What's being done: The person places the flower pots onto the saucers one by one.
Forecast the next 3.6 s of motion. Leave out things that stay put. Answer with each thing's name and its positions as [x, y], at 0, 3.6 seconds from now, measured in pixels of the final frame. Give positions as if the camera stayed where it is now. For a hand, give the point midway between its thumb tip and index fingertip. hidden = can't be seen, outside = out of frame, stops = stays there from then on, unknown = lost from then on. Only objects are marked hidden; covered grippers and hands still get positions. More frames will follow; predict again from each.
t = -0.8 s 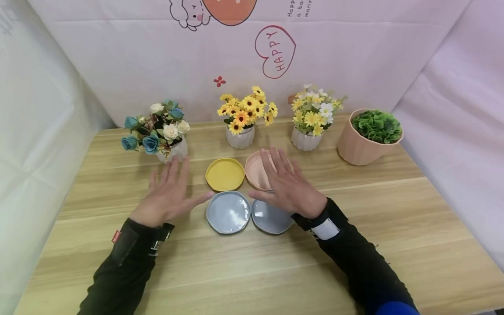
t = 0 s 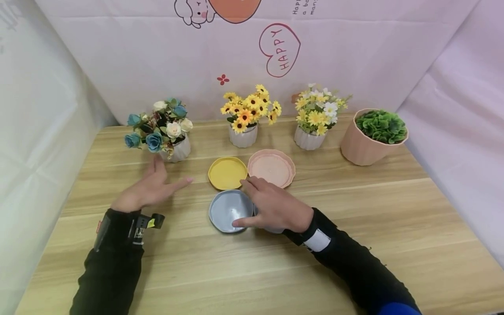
white pot of blue and cream roses: [165, 133] [163, 149]
left hand: [181, 162] [180, 150]

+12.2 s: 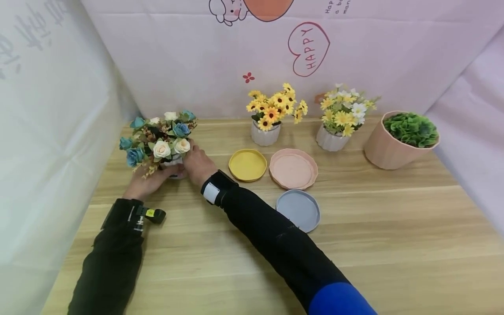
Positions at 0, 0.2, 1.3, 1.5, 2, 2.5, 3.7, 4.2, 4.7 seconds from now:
left hand: [180, 154] [176, 151] [179, 159] [186, 164] [201, 175] [211, 169] [266, 122] [276, 125] [270, 127]
right hand: [190, 159] [188, 158] [196, 160] [204, 165] [248, 181] [265, 178] [258, 171] [257, 176] [257, 176]

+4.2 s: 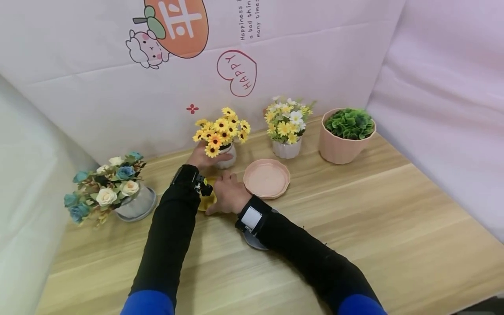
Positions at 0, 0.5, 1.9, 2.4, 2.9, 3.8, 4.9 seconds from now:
white pot of yellow sunflowers: [221, 139] [220, 140] [201, 154] [195, 158] [185, 167] [175, 182] [165, 184]
yellow saucer: [209, 195] [209, 195] [210, 199] [210, 202] [211, 203] [212, 209] [210, 213]
left hand: [228, 145] [223, 148] [212, 160] [206, 164] [197, 172] [188, 188] [181, 188]
right hand: [217, 200] [218, 200] [223, 206] [224, 207] [225, 207] [227, 211] [223, 211]

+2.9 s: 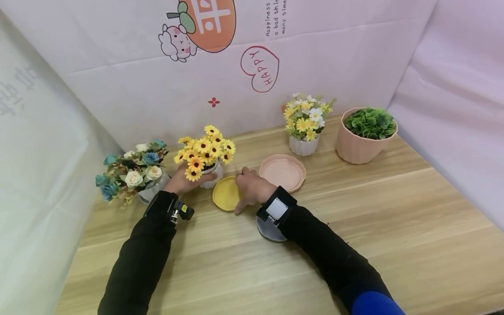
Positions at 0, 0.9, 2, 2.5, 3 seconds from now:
white pot of yellow sunflowers: [206, 157] [197, 171] [189, 172] [201, 175] [213, 179]
yellow saucer: [228, 193] [230, 199] [228, 202] [222, 205] [217, 208]
left hand: [216, 163] [208, 177] [201, 177] [212, 179] [222, 187]
right hand: [241, 199] [243, 203] [239, 202] [235, 200] [225, 194]

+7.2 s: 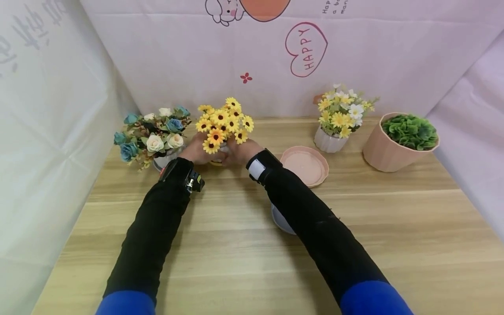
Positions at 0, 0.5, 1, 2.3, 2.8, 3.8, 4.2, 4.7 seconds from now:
gray saucer: [287, 218] [287, 218] [287, 218] [287, 218] [287, 218] [297, 213] [292, 213] [276, 209]
left hand: [228, 145] [227, 139] [220, 138] [254, 186] [289, 206] [297, 209] [293, 209] [277, 206]
right hand: [227, 151] [226, 148] [224, 144] [308, 162] [345, 142] [335, 120] stops

